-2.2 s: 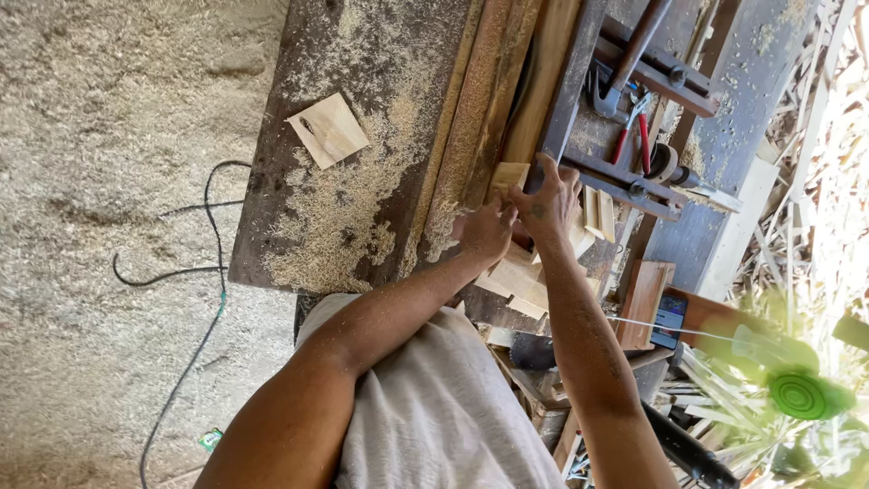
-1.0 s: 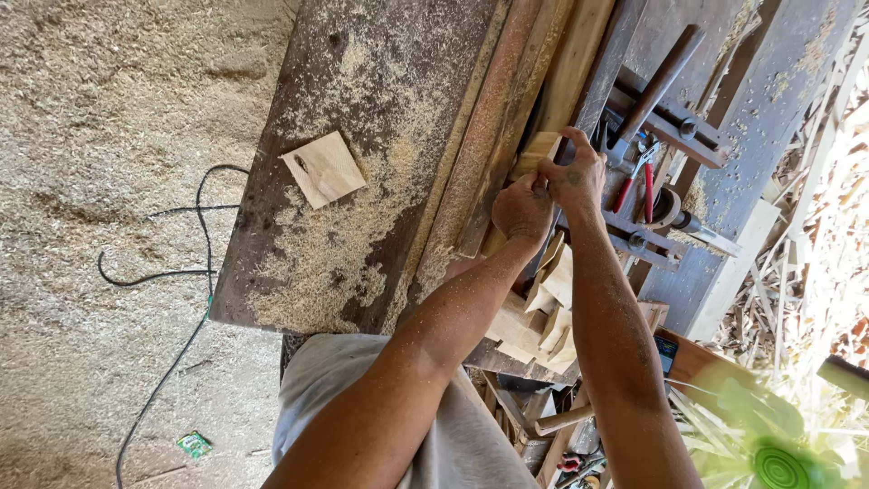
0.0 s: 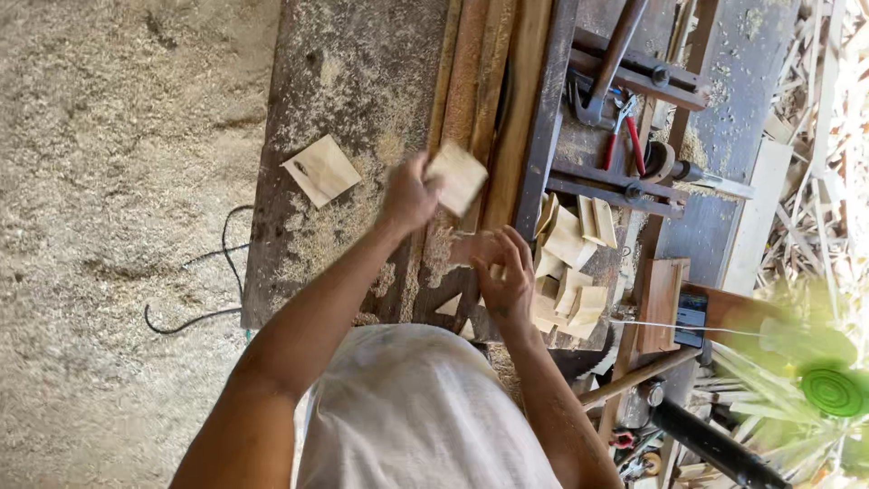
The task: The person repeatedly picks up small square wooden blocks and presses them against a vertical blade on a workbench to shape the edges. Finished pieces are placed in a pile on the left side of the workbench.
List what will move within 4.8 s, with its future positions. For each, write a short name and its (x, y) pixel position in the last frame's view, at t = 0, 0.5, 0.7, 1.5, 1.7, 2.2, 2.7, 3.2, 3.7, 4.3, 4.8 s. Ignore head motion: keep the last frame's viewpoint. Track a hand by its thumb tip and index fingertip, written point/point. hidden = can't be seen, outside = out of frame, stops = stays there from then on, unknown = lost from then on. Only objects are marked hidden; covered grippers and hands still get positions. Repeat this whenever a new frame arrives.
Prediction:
square wooden block with straight grain: (455, 177) (455, 145) (476, 119) (484, 143) (495, 163) (502, 188) (496, 149) (497, 130) (499, 152) (336, 194) (331, 193)
left hand: (444, 171)/(431, 151) (449, 134)/(453, 123) (469, 103)/(470, 92) (483, 139)/(480, 134) (499, 179)/(492, 173) (509, 207)/(504, 219) (502, 166)/(502, 174) (505, 143)/(508, 156) (510, 173)/(502, 181) (335, 199)/(318, 181) (473, 242)/(462, 226)
right hand: (478, 261)/(495, 241) (514, 297)/(515, 290) (510, 282)/(510, 277) (542, 278)/(544, 273) (546, 241)/(548, 235) (509, 190)/(522, 160) (502, 150)/(514, 119) (502, 132)/(514, 101) (500, 153)/(515, 120) (535, 250)/(583, 252) (547, 244)/(573, 262)

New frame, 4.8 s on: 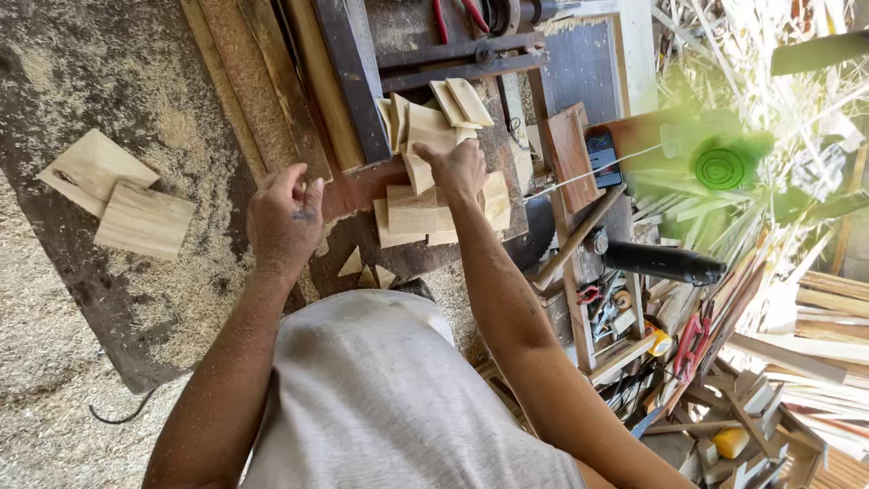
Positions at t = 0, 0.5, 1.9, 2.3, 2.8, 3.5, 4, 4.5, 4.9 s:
pale square wooden block: (428, 144) (393, 158) (303, 104) (280, 86) (248, 54) outside (245, 67) (247, 100) outside
left hand: (318, 178)/(302, 166) (382, 199)/(336, 148) (368, 130)/(346, 122) (358, 118)/(364, 133) (335, 92)/(348, 111) (321, 41)/(327, 47) (334, 102)/(349, 125) (308, 132)/(297, 104) (262, 25)/(230, 2)
right hand: (419, 145)/(456, 152) (429, 177)/(427, 178) (365, 117)/(361, 78) (338, 104)/(341, 67) (321, 89)/(322, 42) (305, 33)/outside (331, 103)/(332, 59) (355, 150)/(366, 109) (378, 169)/(381, 160)

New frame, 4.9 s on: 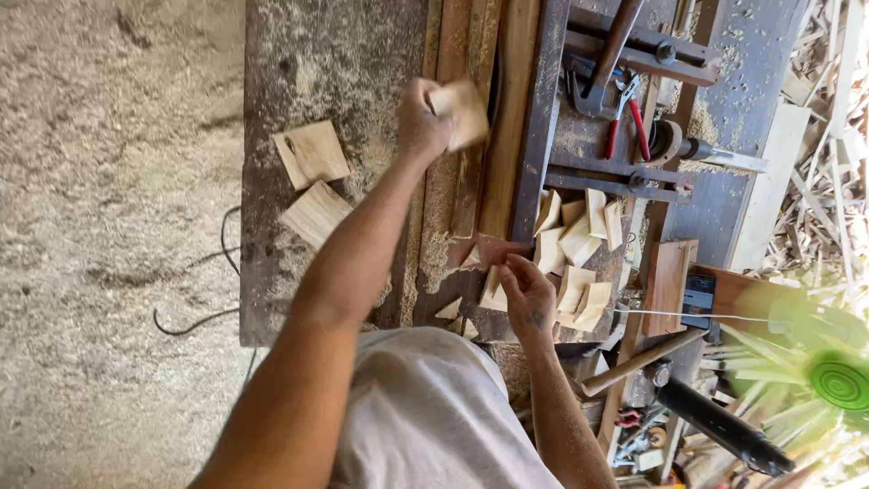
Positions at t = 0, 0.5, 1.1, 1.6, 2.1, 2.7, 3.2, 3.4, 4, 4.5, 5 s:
pale square wooden block: (460, 114) (461, 229) (445, 222) (451, 187) (475, 195) (472, 179) (456, 170) (461, 164) (477, 177) (483, 257) (494, 166)
left hand: (454, 114)/(437, 90) (455, 232)/(434, 217) (439, 222)/(416, 206) (458, 210)/(452, 184) (469, 206)/(456, 179) (466, 180)/(451, 167) (456, 171)/(434, 167) (461, 162)/(438, 157) (474, 186)/(461, 177) (469, 256)/(485, 235) (491, 172)/(482, 148)
right hand: (504, 271)/(506, 260) (483, 263)/(472, 264) (486, 319)/(476, 318) (492, 323)/(485, 317) (491, 346)/(484, 344) (494, 341)/(488, 339) (497, 341)/(492, 332) (504, 353)/(499, 347) (495, 357)/(492, 351) (509, 363)/(505, 355) (512, 354)/(507, 347)

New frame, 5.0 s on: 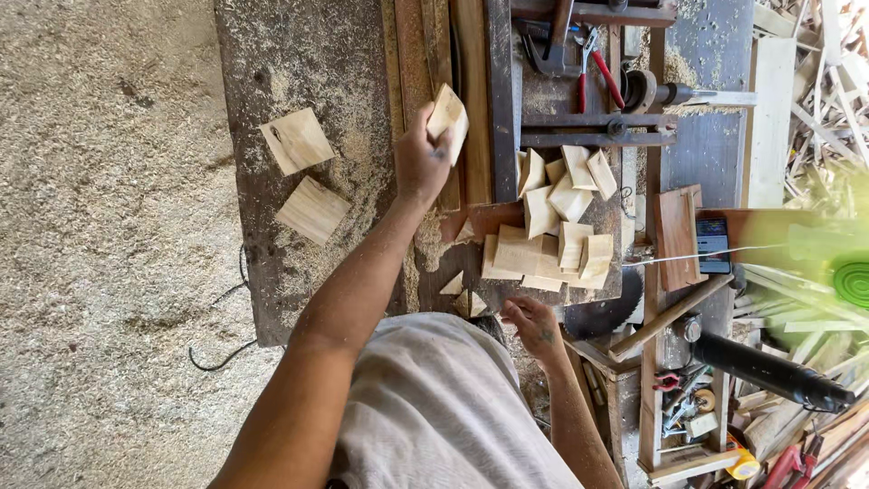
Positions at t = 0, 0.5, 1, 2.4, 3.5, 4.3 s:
pale square wooden block: (448, 124) (410, 158) (451, 164) (474, 149) (473, 133) (476, 119)
left hand: (446, 130)/(433, 110) (422, 172)/(407, 156) (443, 167)/(435, 144) (468, 162)/(469, 171) (463, 151)/(467, 152) (473, 129)/(466, 130)
right hand: (510, 305)/(507, 303) (511, 304)/(505, 301) (502, 297)/(498, 300) (460, 148)/(465, 111) (457, 132)/(462, 94) (459, 122)/(468, 79)

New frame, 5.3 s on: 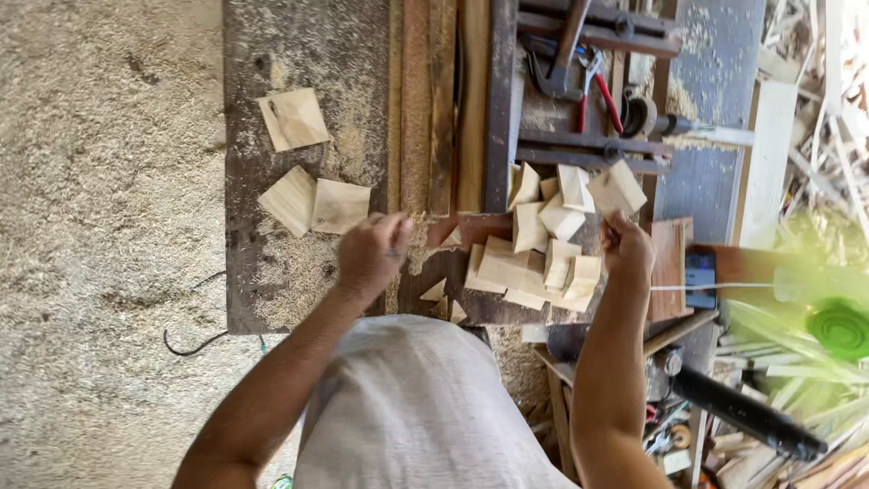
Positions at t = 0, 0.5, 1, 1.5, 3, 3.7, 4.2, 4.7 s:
pale square wooden block: (616, 190) (419, 170) (405, 139) (401, 87) (403, 272) (392, 120) (389, 73) (400, 151)
left hand: (412, 222)/(402, 218) (446, 208)/(442, 202) (439, 166)/(441, 181) (436, 122)/(435, 126) (409, 270)/(397, 217) (405, 129)/(405, 115) (397, 80)/(389, 70) (398, 154)/(389, 145)
right hand: (611, 209)/(610, 214) (443, 189)/(449, 201) (429, 157)/(441, 119) (430, 109)/(441, 73) (442, 275)/(453, 249) (445, 369)/(451, 364) (473, 376)/(476, 372) (470, 369)/(467, 373)

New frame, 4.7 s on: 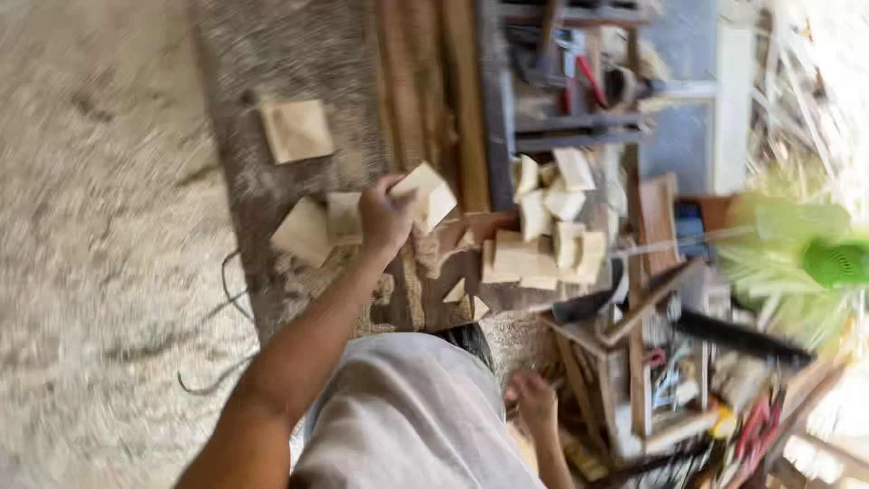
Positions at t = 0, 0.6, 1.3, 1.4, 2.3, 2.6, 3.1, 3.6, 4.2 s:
pale square wooden block: (425, 196) (433, 168) (439, 230) (421, 180) (411, 130) (458, 205) (486, 244) (461, 206) (451, 164)
left hand: (412, 185)/(401, 175) (446, 160)/(430, 153) (431, 219)/(420, 209) (410, 179)/(396, 174) (401, 124)/(391, 121) (450, 182)/(442, 175) (469, 247)/(467, 243) (484, 231)/(468, 225) (469, 182)/(470, 191)
right hand: (514, 368)/(511, 371) (515, 384)/(512, 381) (510, 400)/(508, 394) (506, 402)/(505, 394) (517, 383)/(515, 382) (511, 380)/(507, 378) (488, 275)/(498, 255) (465, 201)/(472, 181) (461, 174)/(461, 136)

